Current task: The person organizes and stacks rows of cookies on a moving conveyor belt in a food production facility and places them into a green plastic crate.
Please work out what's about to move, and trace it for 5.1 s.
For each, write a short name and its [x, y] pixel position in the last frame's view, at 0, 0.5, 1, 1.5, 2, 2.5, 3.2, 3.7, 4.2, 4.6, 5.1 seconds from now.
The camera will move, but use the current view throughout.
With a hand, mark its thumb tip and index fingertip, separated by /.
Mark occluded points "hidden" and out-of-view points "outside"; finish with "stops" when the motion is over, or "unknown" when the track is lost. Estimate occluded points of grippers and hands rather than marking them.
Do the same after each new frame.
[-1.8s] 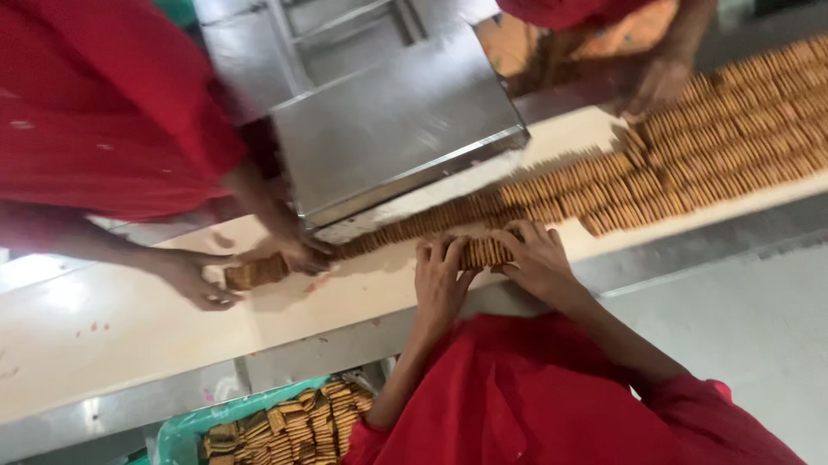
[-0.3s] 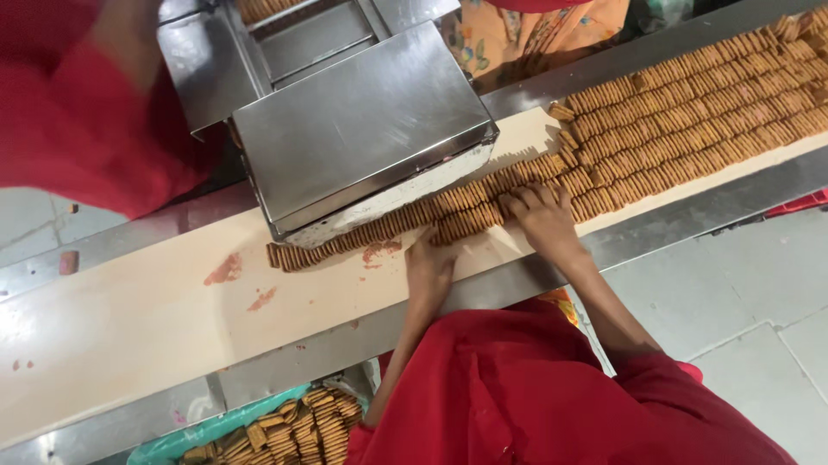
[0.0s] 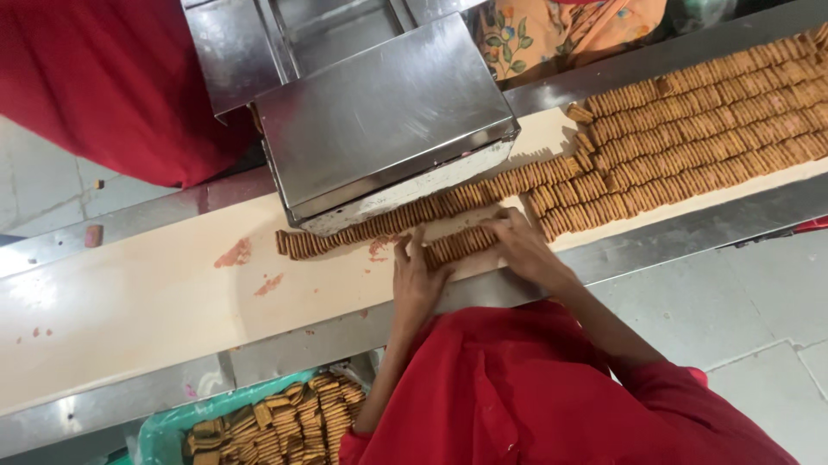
stack of cookies: [459, 244] [502, 240] [467, 252] [359, 72] [340, 30] [340, 30] hidden hidden hidden hidden hidden
stack of cookies: hidden hidden hidden hidden hidden [538, 224] [505, 241] [339, 33] outside hidden hidden
left hand: [452, 267]/[423, 231] [510, 258]/[499, 226] [487, 269]/[477, 245] [372, 101]/[349, 60] [377, 98]/[355, 65] [492, 270]/[488, 238] [493, 258]/[483, 223] [338, 61]/[315, 17] [360, 129]/[345, 102] [438, 254]/[417, 225] [447, 246]/[437, 215]
right hand: [509, 238]/[486, 219] [541, 222]/[543, 190] [522, 237]/[528, 197] [379, 100]/[361, 58] [426, 96]/[425, 65] [568, 234]/[569, 223] [521, 259]/[505, 223] [363, 51]/[344, 8] [413, 151]/[402, 131] [503, 219]/[500, 195] [512, 228]/[513, 187]

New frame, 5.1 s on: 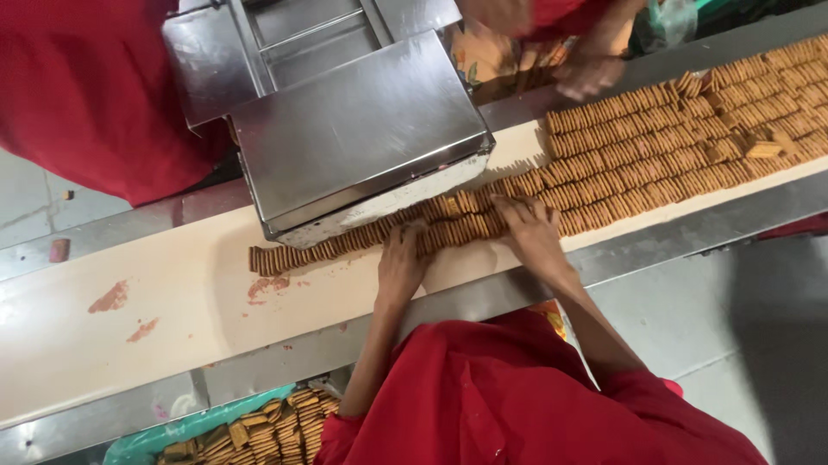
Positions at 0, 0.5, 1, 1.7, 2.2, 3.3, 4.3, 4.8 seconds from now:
stack of cookies: [463, 230] [446, 247] [348, 112] outside outside hidden hidden hidden
stack of cookies: hidden hidden hidden hidden [529, 241] [336, 83] [289, 10] hidden
stack of cookies: hidden hidden hidden hidden hidden hidden [458, 218] [439, 242]
left hand: [432, 256]/[423, 225] [433, 272]/[426, 234] [349, 141]/[326, 91] [327, 142]/[321, 113] [486, 277]/[479, 247] [347, 117]/[326, 72] [429, 259]/[412, 227] [437, 269]/[419, 229]
right hand: [497, 239]/[497, 199] [463, 264]/[456, 227] [380, 124]/[365, 80] [423, 117]/[417, 87] [570, 248]/[564, 216] [354, 104]/[343, 57] [491, 244]/[504, 206] [455, 260]/[442, 228]

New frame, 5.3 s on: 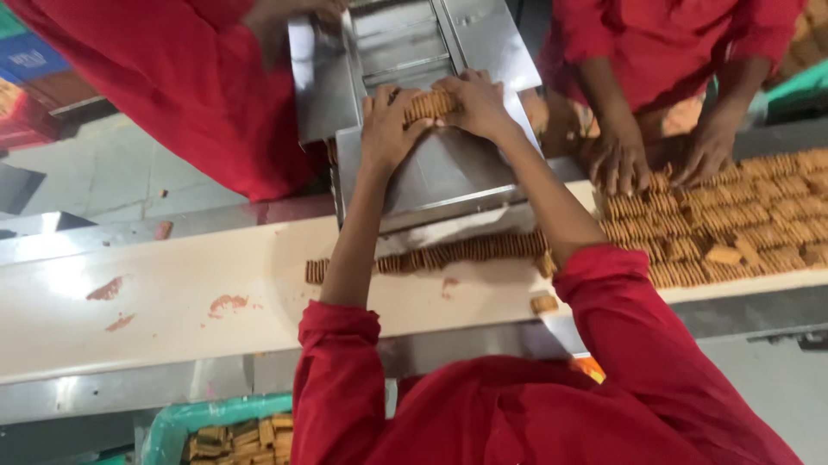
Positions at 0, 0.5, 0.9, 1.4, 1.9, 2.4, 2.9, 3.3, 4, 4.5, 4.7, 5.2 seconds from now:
stack of cookies: [428, 105] [414, 68] [414, 68] hidden hidden hidden hidden hidden hidden hidden hidden hidden
stack of cookies: hidden hidden [613, 267] [570, 274] [509, 289] [427, 97] [404, 76] hidden hidden hidden hidden hidden
stack of cookies: hidden hidden hidden hidden hidden hidden [493, 253] [493, 253] [486, 273] [464, 290] [452, 304] [436, 222]
left hand: [436, 129]/[419, 98] [387, 109]/[376, 96] [478, 245]/[475, 213] [514, 296]/[512, 270] [499, 306]/[495, 272] [427, 125]/[419, 89] [396, 116]/[382, 96] [459, 286]/[439, 255] [472, 308]/[462, 268] [449, 306]/[440, 277] [450, 312]/[443, 280] [460, 249]/[447, 215]
right hand: [442, 125]/[438, 88] [460, 106]/[470, 83] [509, 287]/[510, 262] [617, 285]/[615, 246] [520, 309]/[511, 276] [439, 113]/[437, 83] [464, 116]/[468, 86] [516, 282]/[522, 247] [532, 292]/[520, 258] [537, 281]/[527, 256] [525, 285]/[502, 260] [487, 234]/[477, 196]

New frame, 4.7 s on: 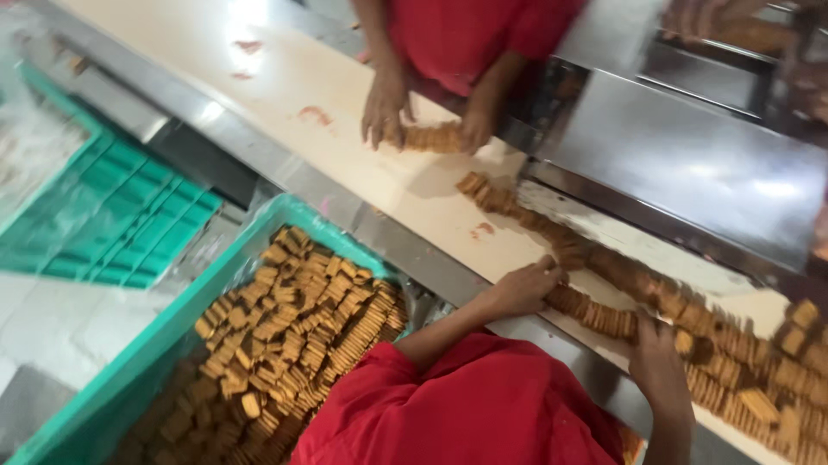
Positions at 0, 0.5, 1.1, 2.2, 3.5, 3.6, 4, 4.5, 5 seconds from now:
stack of cookies: [593, 313] [718, 245] [712, 98] hidden hidden hidden hidden hidden hidden
stack of cookies: hidden hidden hidden [668, 354] [702, 178] [729, 114] [705, 107] hidden hidden
stack of cookies: hidden hidden hidden hidden hidden hidden hidden [674, 300] [624, 287]
left hand: [548, 306]/[566, 276] [624, 267]/[645, 229] [674, 104]/[674, 78] [615, 361]/[635, 317] [681, 206]/[693, 153] [706, 142]/[722, 90] [676, 77]/[659, 52] [619, 224]/[639, 186] [592, 294]/[600, 259]
right hand: [637, 341]/[635, 303] [667, 275]/[699, 234] [688, 110]/[705, 83] [722, 393]/[731, 371] [742, 191]/[758, 164] [783, 101]/[772, 99] outside/[810, 65] [704, 241]/[732, 212] [636, 322]/[643, 308]

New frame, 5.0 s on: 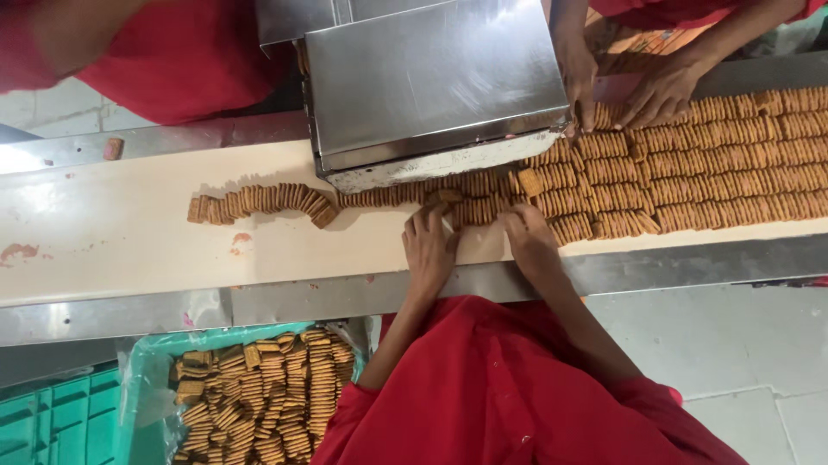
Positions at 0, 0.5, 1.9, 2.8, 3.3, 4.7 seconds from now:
stack of cookies: [476, 211] [496, 210] [472, 249] [427, 24] [416, 5] hidden
left hand: [459, 233]/[443, 203] [461, 234]/[456, 198] [460, 269]/[453, 239] [427, 57]/[415, 7] [369, 11]/outside [499, 256]/[497, 219]
right hand: [505, 228]/[502, 213] [526, 226]/[540, 196] [482, 262]/[468, 225] [433, 49]/outside outside [587, 254]/[588, 216]

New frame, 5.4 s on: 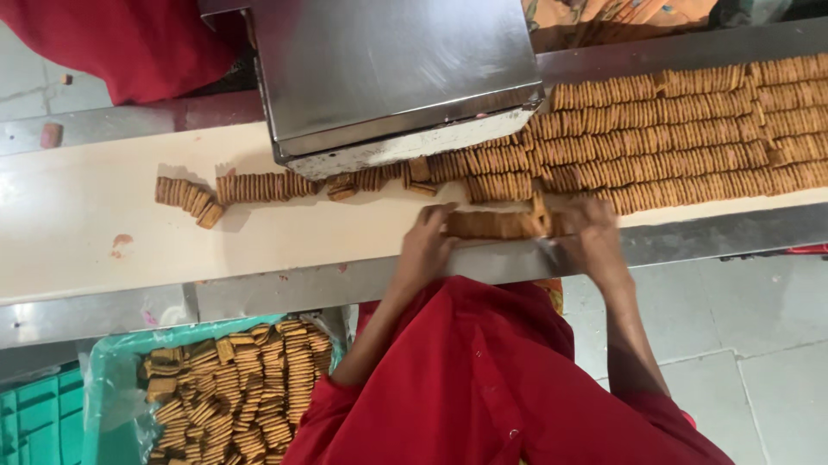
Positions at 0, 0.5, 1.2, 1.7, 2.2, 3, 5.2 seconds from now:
stack of cookies: [492, 225] [484, 216] [457, 231] [421, 37] outside hidden hidden
left hand: [457, 240]/[454, 204] [444, 236]/[440, 196] [443, 247]/[442, 215] [416, 69]/[401, 12] outside [429, 296]/[437, 264] [240, 376]/[195, 394]
right hand: [564, 237]/[561, 207] [526, 242]/[532, 213] [467, 249]/[471, 216] [438, 62]/[426, 2] outside outside unknown

